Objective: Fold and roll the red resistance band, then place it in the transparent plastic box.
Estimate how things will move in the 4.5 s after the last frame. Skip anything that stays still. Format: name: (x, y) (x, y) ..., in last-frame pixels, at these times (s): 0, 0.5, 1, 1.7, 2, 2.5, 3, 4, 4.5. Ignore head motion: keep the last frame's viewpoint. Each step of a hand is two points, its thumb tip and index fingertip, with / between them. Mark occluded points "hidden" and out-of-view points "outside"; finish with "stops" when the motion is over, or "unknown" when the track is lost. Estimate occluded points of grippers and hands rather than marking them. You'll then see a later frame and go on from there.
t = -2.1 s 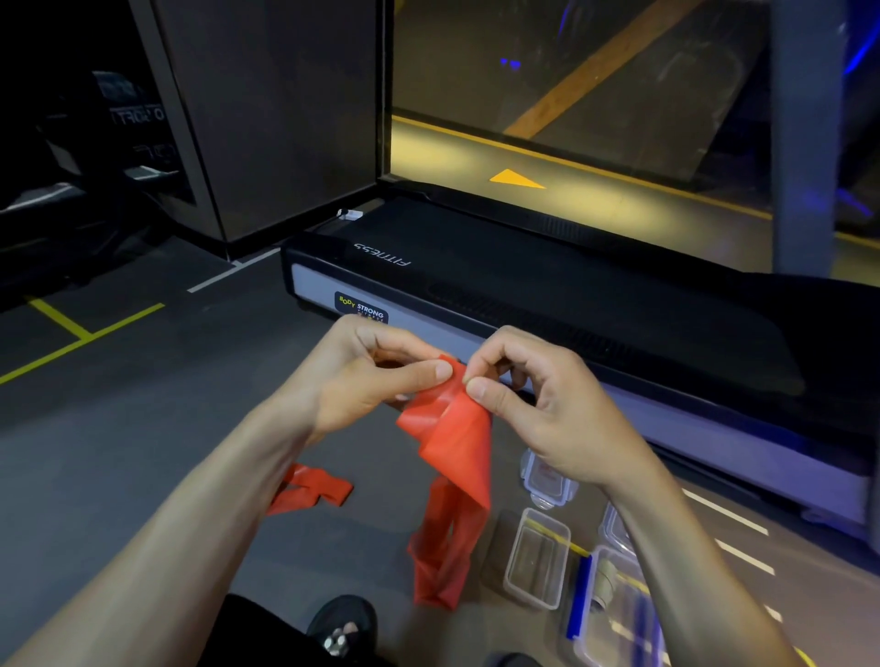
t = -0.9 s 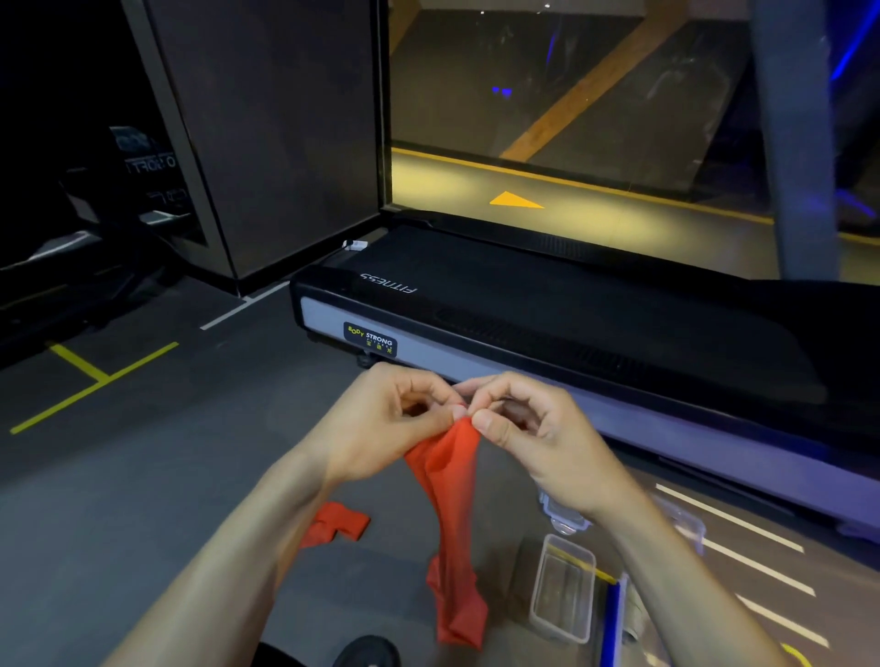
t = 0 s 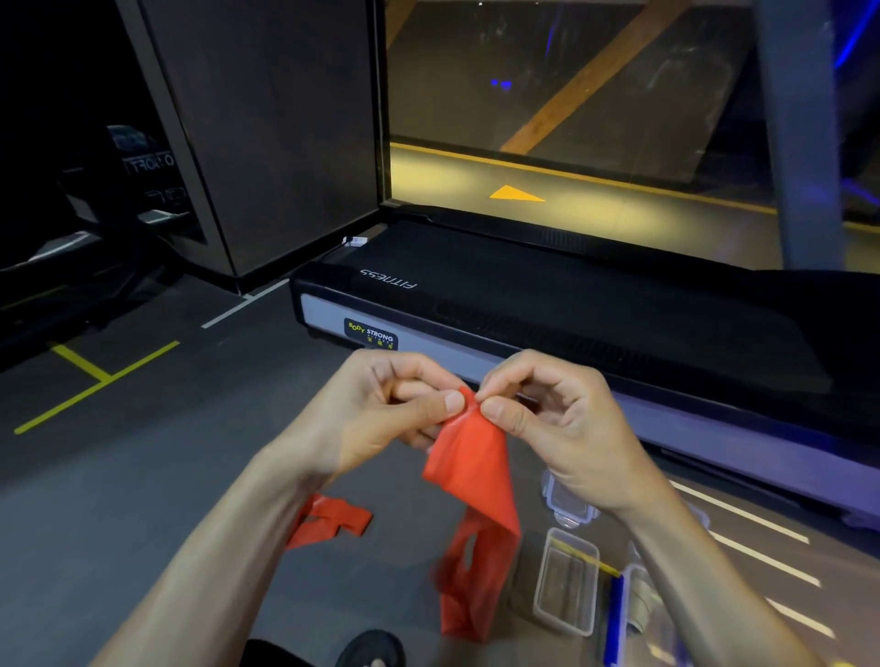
red resistance band: (478, 498) (471, 511) (460, 506) (465, 505) (462, 506) (465, 503) (473, 495) (485, 171) outside
left hand: (458, 404)/(462, 405) (462, 410)/(460, 417) (457, 406)/(466, 409) (460, 400)/(469, 408) (457, 401)/(464, 410) (460, 400)/(468, 405) (457, 384)/(477, 387) outside unknown
right hand: (482, 404)/(483, 400) (476, 412)/(475, 412) (470, 405)/(467, 398) (476, 403)/(475, 396) (471, 401)/(470, 393) (472, 398)/(472, 388) (489, 381)/(489, 387) outside unknown

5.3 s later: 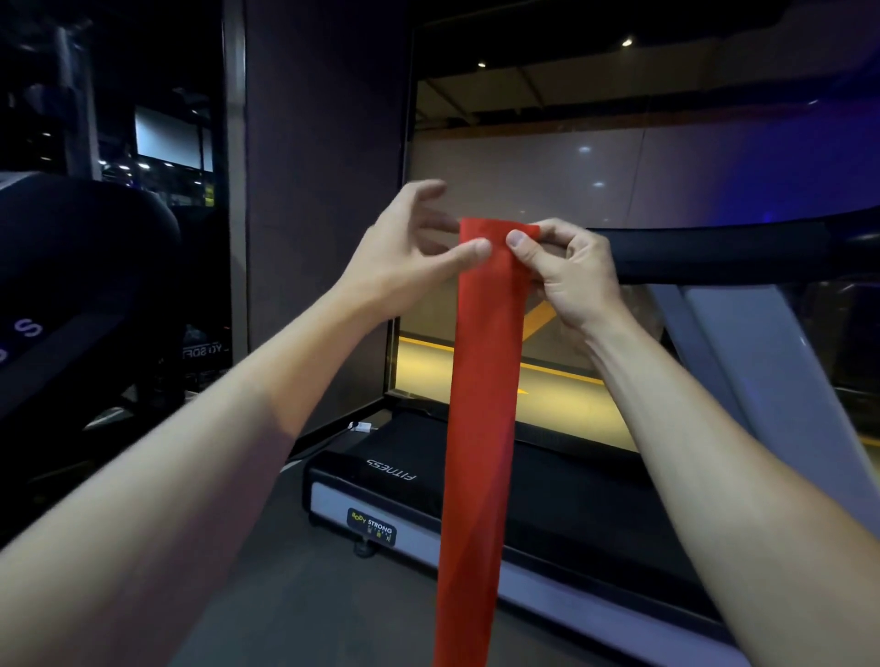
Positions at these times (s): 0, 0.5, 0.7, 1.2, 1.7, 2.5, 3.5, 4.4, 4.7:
red resistance band: (481, 433) (482, 432) (479, 438) (467, 444) (471, 442) (484, 436) (482, 435) (479, 447) (456, 473)
left hand: (492, 247)/(453, 190) (461, 416)/(461, 408) (458, 421)/(460, 416) (446, 426)/(452, 423) (452, 425)/(443, 415) (465, 426)/(464, 424) (461, 430)/(454, 431) (471, 452)/(467, 457) (423, 443)/(438, 441)
right hand: (509, 239)/(515, 243) (502, 239)/(508, 241) (500, 245)/(505, 249) (481, 248)/(485, 250) (487, 246)/(491, 248) (499, 235)/(502, 237) (512, 233)/(517, 237) (516, 248)/(518, 252) (495, 362)/(491, 365)

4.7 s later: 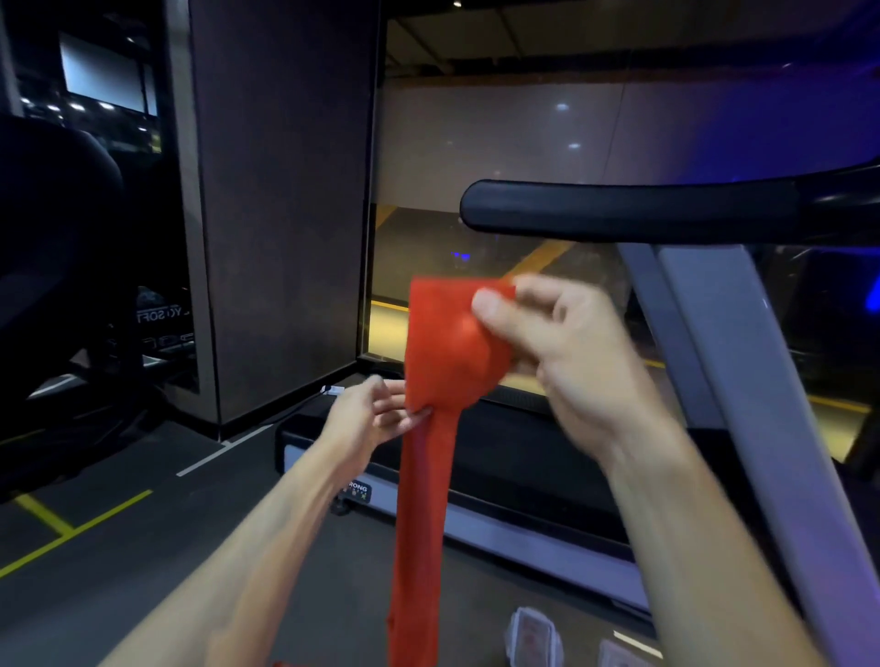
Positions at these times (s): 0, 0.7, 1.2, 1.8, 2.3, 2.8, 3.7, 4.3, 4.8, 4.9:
red resistance band: (433, 426) (412, 486) (424, 502) (435, 494) (455, 473) (433, 421) (436, 407) (444, 403) stops
left hand: (398, 399)/(413, 397) (406, 384)/(405, 364) (417, 391)/(415, 373) (431, 396)/(428, 371) (438, 455)/(439, 450) (405, 445)/(401, 436) (421, 438)/(414, 437) (428, 423)/(426, 416) (426, 425)/(424, 430) (425, 420)/(421, 429)
right hand: (476, 308)/(471, 312) (442, 414)/(440, 414) (451, 409)/(446, 412) (453, 381)/(450, 384) (455, 352)/(453, 357) (451, 305)/(451, 318) (451, 277)/(448, 288) (457, 270)/(455, 279) (468, 277)/(464, 283) (468, 275)/(464, 281)

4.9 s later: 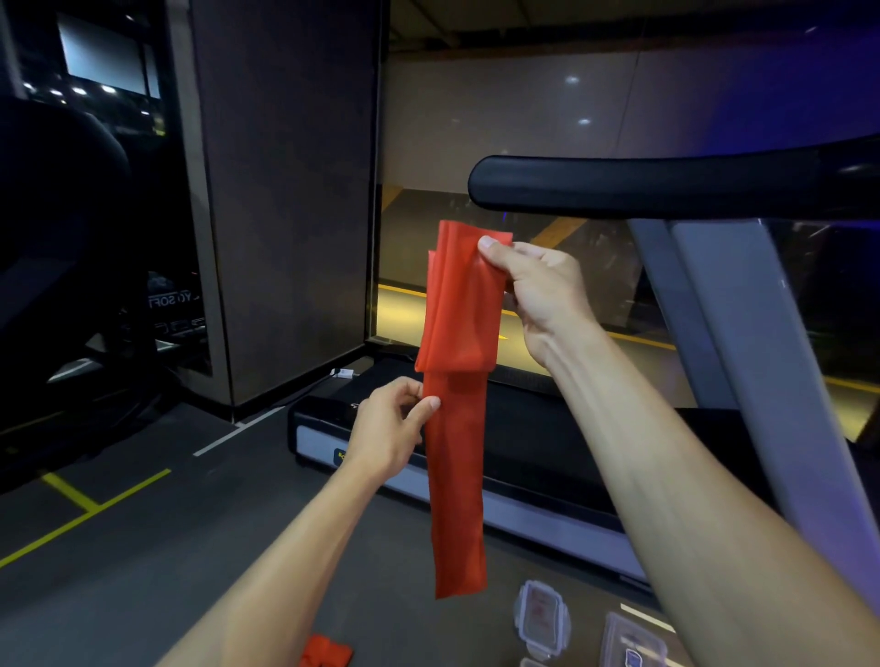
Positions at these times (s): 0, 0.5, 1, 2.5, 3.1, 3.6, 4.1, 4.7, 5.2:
red resistance band: (458, 378) (462, 381) (470, 382) (471, 387) (465, 385) (466, 383) (468, 388) (469, 390) (441, 531)
left hand: (436, 397)/(433, 405) (431, 418)/(443, 432) (450, 433)/(450, 440) (447, 433)/(452, 438) (447, 431)/(438, 441) (441, 430)/(429, 437) (442, 427)/(433, 441) (440, 424)/(437, 430) (427, 427)/(429, 413)
right hand: (480, 249)/(476, 256) (482, 247)/(478, 255) (489, 247)/(484, 255) (485, 254)/(481, 261) (484, 254)/(482, 262) (494, 252)/(491, 258) (494, 261)/(491, 270) (503, 273)/(499, 281) (436, 481)/(443, 499)

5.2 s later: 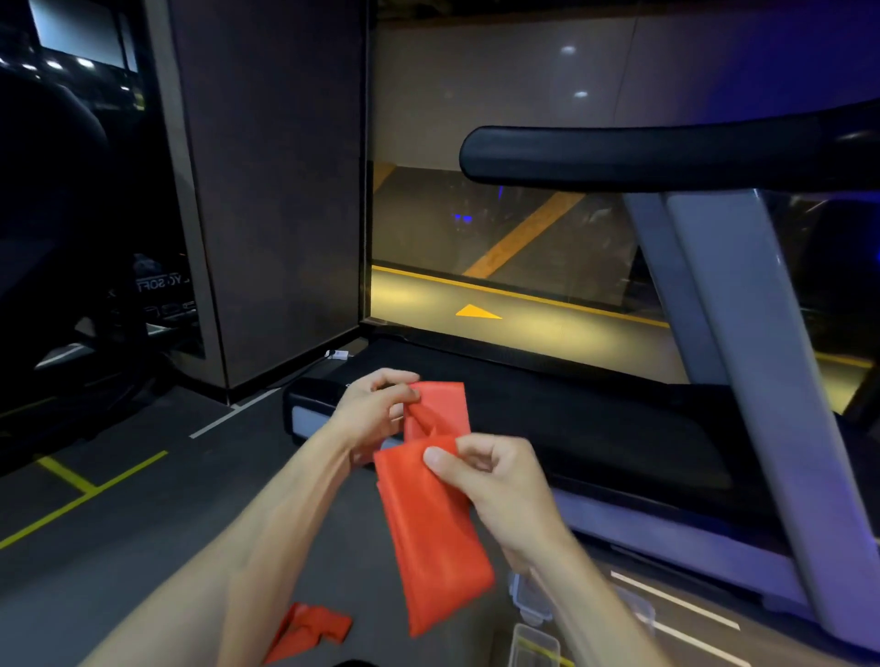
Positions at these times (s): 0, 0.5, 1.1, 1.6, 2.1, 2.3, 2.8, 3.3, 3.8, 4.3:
red resistance band: (432, 502) (414, 516) (447, 481) (457, 488) (465, 466) (465, 448) (448, 444) (451, 447) (445, 463) (447, 461)
left hand: (418, 402)/(420, 388) (405, 402)/(410, 392) (412, 429)/(405, 385) (421, 454)/(412, 396) (435, 463)/(424, 387) (439, 458)/(432, 385) (423, 399)/(423, 380) (426, 404)/(428, 383) (424, 417)/(428, 397) (429, 429)/(430, 398)
right hand: (425, 452)/(433, 470) (407, 477)/(412, 470) (486, 449)/(480, 445) (473, 471)/(476, 468) (497, 426)/(496, 426) (499, 407)/(498, 408) (462, 395)/(479, 377) (454, 411)/(464, 405) (449, 420)/(455, 410) (463, 408)/(458, 410)

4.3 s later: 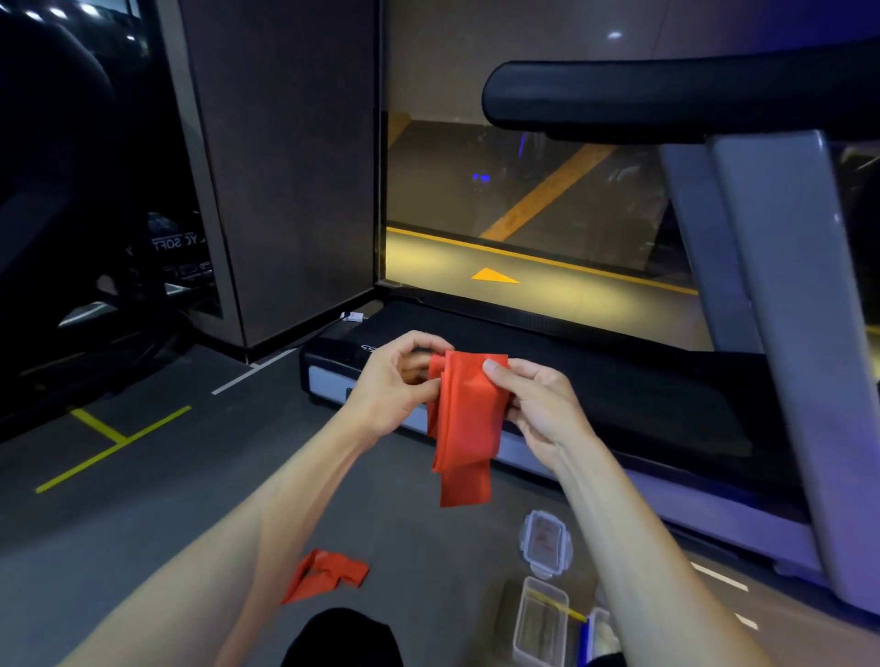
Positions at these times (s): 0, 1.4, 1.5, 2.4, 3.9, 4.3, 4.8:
red resistance band: (466, 419) (468, 409) (470, 409) (440, 391) (431, 375) (437, 384) (443, 381)
left hand: (447, 387)/(449, 355) (436, 426)/(453, 407) (445, 434)/(464, 410) (394, 423)/(414, 410) (443, 468)/(441, 473) (418, 482)/(415, 486) (420, 481)/(406, 459)
right hand: (484, 366)/(478, 368) (482, 353)/(475, 354) (477, 351)/(471, 353) (450, 337)/(445, 341) (438, 316)/(436, 320) (451, 320)/(450, 322) (457, 313)/(458, 316)

